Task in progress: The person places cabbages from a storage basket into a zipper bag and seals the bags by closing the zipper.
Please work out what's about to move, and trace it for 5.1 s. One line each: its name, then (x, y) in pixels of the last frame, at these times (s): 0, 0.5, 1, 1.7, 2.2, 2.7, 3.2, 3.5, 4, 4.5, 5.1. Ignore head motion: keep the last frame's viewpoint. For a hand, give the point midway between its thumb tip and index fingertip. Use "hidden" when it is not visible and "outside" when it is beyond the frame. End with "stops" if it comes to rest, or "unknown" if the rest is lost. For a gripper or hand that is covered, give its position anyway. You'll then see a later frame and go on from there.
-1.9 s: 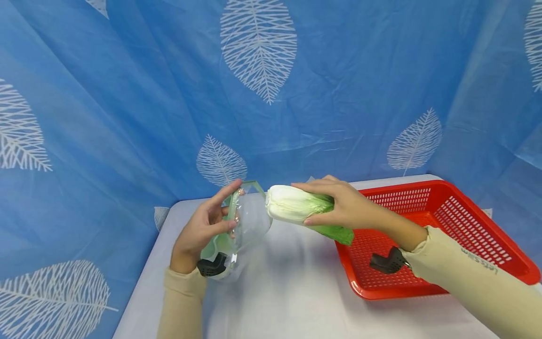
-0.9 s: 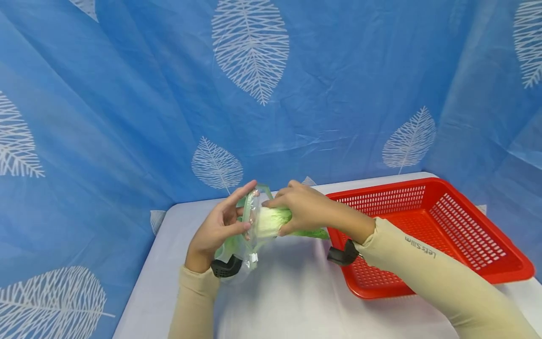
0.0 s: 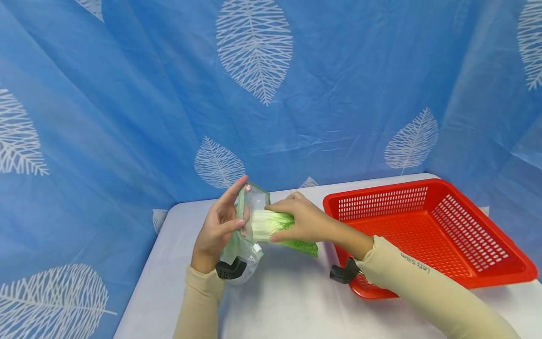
green and white napa cabbage: (279, 229) (275, 233) (275, 230) (277, 223) (279, 223) (287, 228) (291, 232) (296, 232) (282, 235) (276, 229) (278, 232)
clear zipper bag with green print: (246, 235) (241, 234) (239, 234) (241, 233) (246, 235) (251, 242) (257, 243) (260, 240) (252, 239) (244, 237) (245, 238)
left hand: (245, 197) (238, 196) (231, 196) (236, 196) (246, 199) (253, 202) (253, 203) (251, 204) (249, 202) (230, 197) (236, 197)
right hand: (269, 226) (284, 234) (285, 224) (283, 217) (279, 214) (283, 221) (292, 219) (292, 220) (280, 213) (296, 221) (288, 190)

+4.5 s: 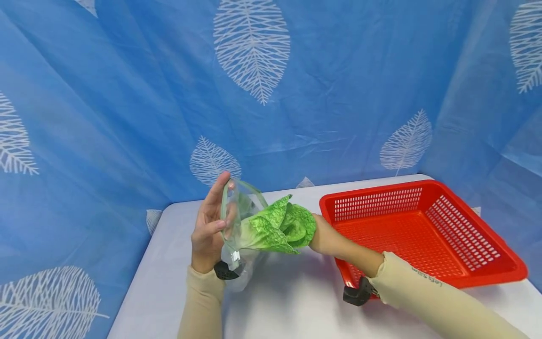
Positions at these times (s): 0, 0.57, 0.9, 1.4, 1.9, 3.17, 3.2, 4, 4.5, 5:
green and white napa cabbage: (273, 229) (275, 232) (274, 243) (269, 247) (267, 242) (265, 231) stops
left hand: (227, 196) (233, 196) (239, 197) (238, 197) (236, 195) (240, 191) stops
right hand: (293, 221) (286, 189) (278, 218) (267, 244) (271, 234) (260, 222) (260, 223) (266, 212) stops

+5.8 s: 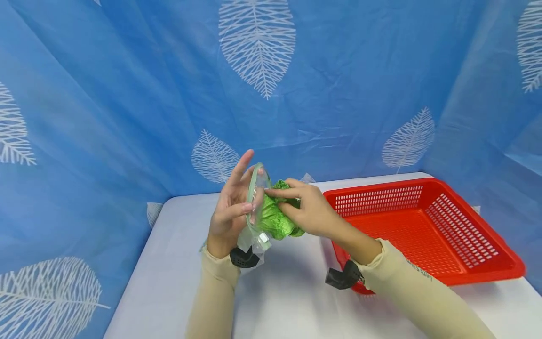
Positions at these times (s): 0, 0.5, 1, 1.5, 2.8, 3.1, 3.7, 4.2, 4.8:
green and white napa cabbage: (274, 215) (285, 220) (266, 210) (275, 203) (268, 219) (268, 221) (267, 226) (264, 226) (261, 219)
clear zipper bag with green print: (257, 221) (272, 257) (249, 227) (255, 221) (249, 222) (248, 224) (248, 229) (249, 224) (241, 222)
left hand: (254, 178) (257, 178) (230, 175) (233, 172) (243, 175) (244, 180) (258, 183) (246, 183) (234, 183)
right hand: (276, 197) (284, 195) (293, 178) (321, 184) (270, 204) (267, 208) (263, 219) (260, 211) (260, 202)

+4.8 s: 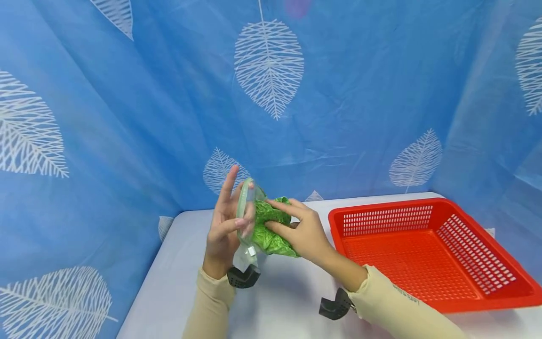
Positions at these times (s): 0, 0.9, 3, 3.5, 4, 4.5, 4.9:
green and white napa cabbage: (268, 231) (272, 216) (266, 183) (267, 171) (266, 186) (263, 220) (256, 222)
clear zipper bag with green print: (250, 233) (256, 235) (263, 218) (266, 210) (260, 203) (258, 221) (248, 221)
left hand: (244, 195) (233, 182) (225, 166) (223, 154) (229, 155) (234, 172) (237, 177)
right hand: (268, 214) (317, 219) (274, 147) unknown

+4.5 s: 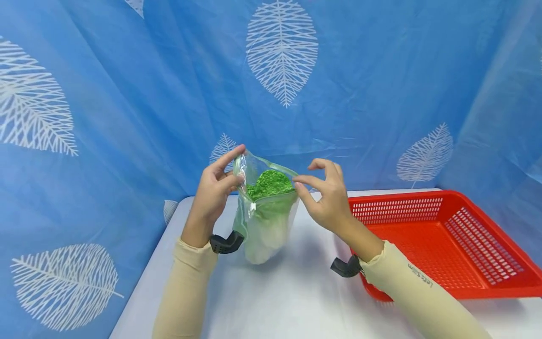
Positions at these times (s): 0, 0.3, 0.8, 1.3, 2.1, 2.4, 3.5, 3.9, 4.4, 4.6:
green and white napa cabbage: (269, 209) (262, 210) (253, 216) (262, 201) (264, 224) (282, 237) (276, 249) stops
clear zipper bag with green print: (265, 209) (255, 209) (249, 215) (258, 198) (256, 223) (251, 230) (266, 238) stops
left hand: (243, 160) (246, 164) (240, 171) (226, 163) (261, 186) (287, 204) (300, 267) (303, 268) (304, 272) (303, 276)
right hand: (296, 180) (289, 186) (273, 188) unknown

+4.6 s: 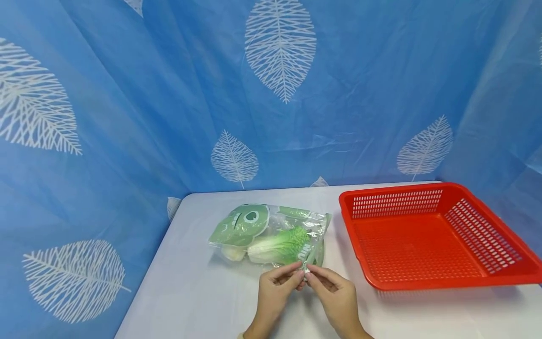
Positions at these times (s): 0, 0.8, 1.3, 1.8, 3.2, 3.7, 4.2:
green and white napa cabbage: (279, 246) (279, 250) (281, 251) (281, 253) (276, 259) (279, 259) (289, 261)
clear zipper bag with green print: (270, 235) (270, 241) (272, 242) (273, 243) (271, 247) (275, 248) (281, 251)
left hand: (305, 270) (302, 284) (302, 285) (303, 292) (279, 292) (285, 298) (304, 299)
right hand: (310, 272) (310, 268) (308, 271) (311, 270) (313, 280) (326, 281) (313, 285)

